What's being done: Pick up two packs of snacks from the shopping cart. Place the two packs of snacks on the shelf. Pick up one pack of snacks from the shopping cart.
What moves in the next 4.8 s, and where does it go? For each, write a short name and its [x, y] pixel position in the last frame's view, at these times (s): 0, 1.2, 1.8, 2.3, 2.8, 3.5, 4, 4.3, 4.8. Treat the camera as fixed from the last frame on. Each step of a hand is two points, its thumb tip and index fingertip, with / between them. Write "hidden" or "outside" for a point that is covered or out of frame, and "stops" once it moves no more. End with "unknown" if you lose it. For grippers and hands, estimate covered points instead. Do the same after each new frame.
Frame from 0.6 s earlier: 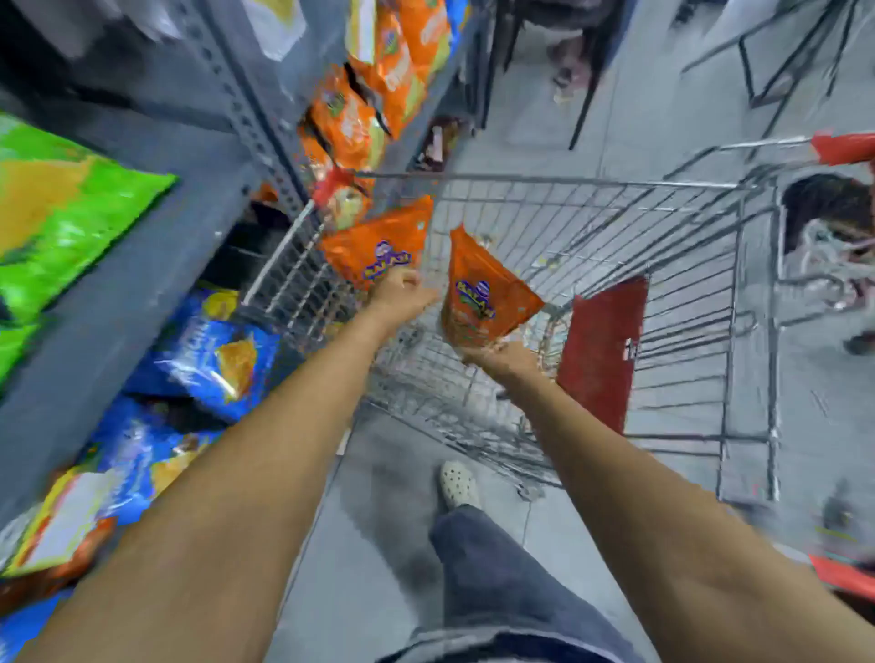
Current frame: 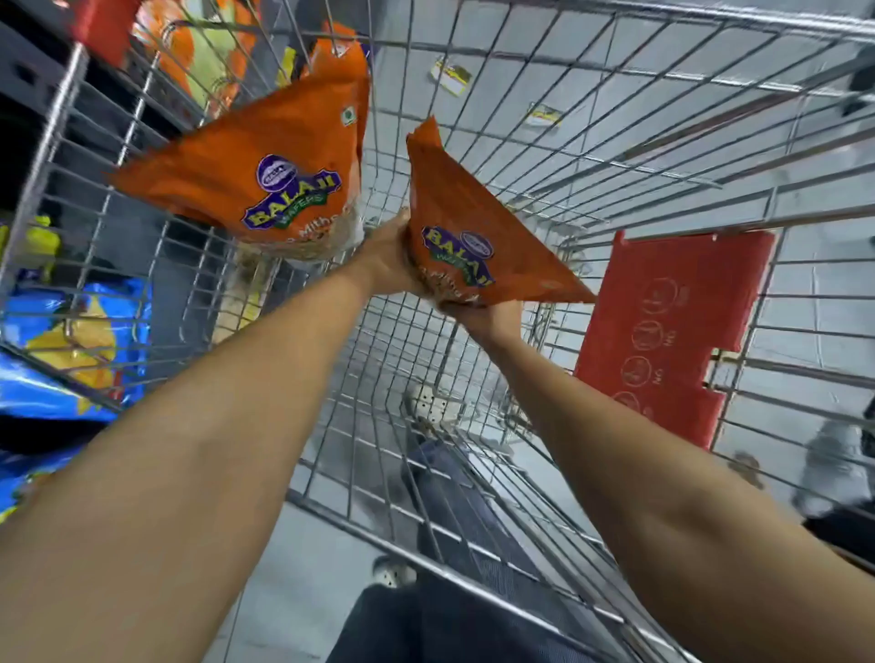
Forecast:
orange Balaji Tikha Mitha Mix pack: [276, 178] [276, 178] [276, 178] [276, 178] [276, 178] [276, 178] [275, 179] [101, 81] hidden

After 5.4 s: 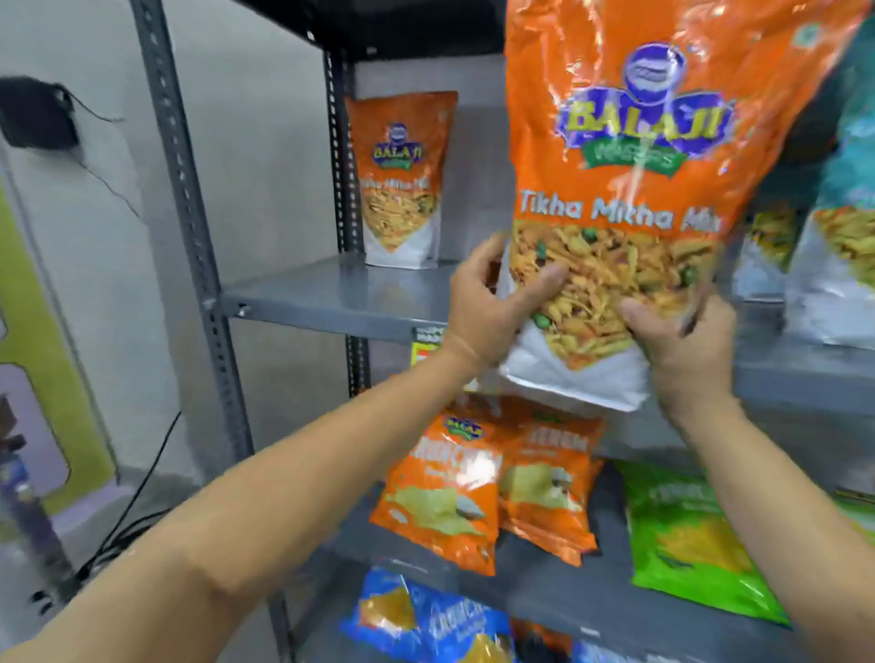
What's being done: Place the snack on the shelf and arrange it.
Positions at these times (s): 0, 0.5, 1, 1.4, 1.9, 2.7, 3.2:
orange Balaji Tikha Mitha Mix pack: [642, 198] [642, 198] [642, 198] [642, 198] [642, 198] [645, 178] [581, 177]
orange Balaji Tikha Mitha Mix pack: [632, 185] [428, 172] [423, 170] [365, 169] stops
left hand: [562, 257]/[545, 242] [409, 218]/[406, 208] [406, 243]/[384, 207] [351, 238]/[338, 208] [350, 239]/[336, 208] [570, 251]/[542, 240] [557, 258]/[528, 230]
right hand: [623, 291]/[640, 277] [424, 226]/[450, 225] [451, 240]/[467, 223] [393, 235]/[412, 220] [390, 233]/[412, 219] [683, 238]/[707, 238] [615, 252]/[625, 238]

